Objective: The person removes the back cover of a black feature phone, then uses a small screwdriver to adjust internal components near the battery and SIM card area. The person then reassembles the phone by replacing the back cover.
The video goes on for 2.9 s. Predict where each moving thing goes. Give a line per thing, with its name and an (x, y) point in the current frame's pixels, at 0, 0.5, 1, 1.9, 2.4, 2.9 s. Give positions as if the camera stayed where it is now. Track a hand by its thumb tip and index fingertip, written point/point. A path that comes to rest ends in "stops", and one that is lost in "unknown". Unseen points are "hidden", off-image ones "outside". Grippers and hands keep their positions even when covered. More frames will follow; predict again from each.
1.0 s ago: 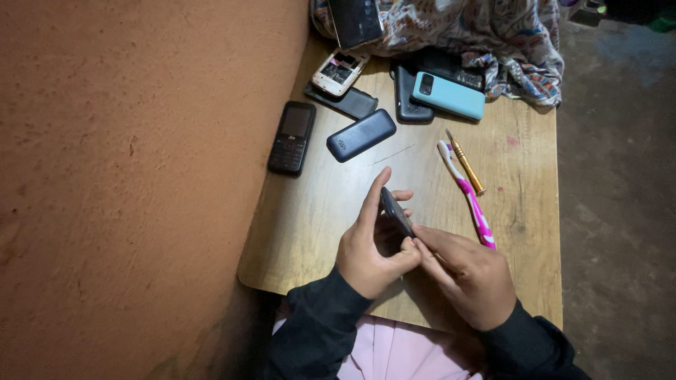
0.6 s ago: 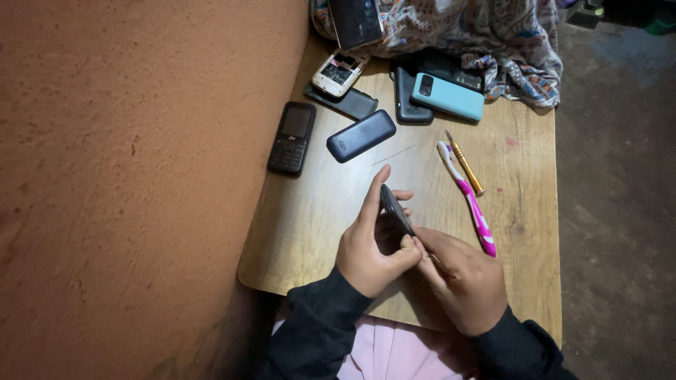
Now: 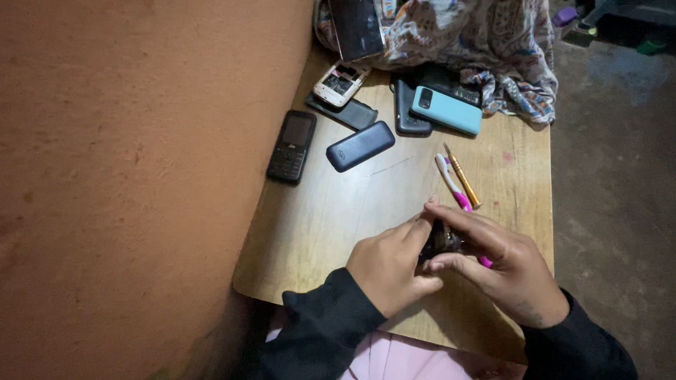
black feature phone: (440, 239) (433, 237) (422, 242) (428, 261) stops
left hand: (438, 280)/(426, 227) (431, 281)/(428, 203) (422, 277)/(416, 204) (410, 264)/(429, 225) (405, 260)/(428, 225) (413, 261)/(429, 225)
right hand: (438, 261)/(431, 204) (451, 267)/(444, 210) (445, 270)/(437, 226) (438, 288)/(435, 238) (438, 280)/(433, 246) (448, 278)/(440, 248)

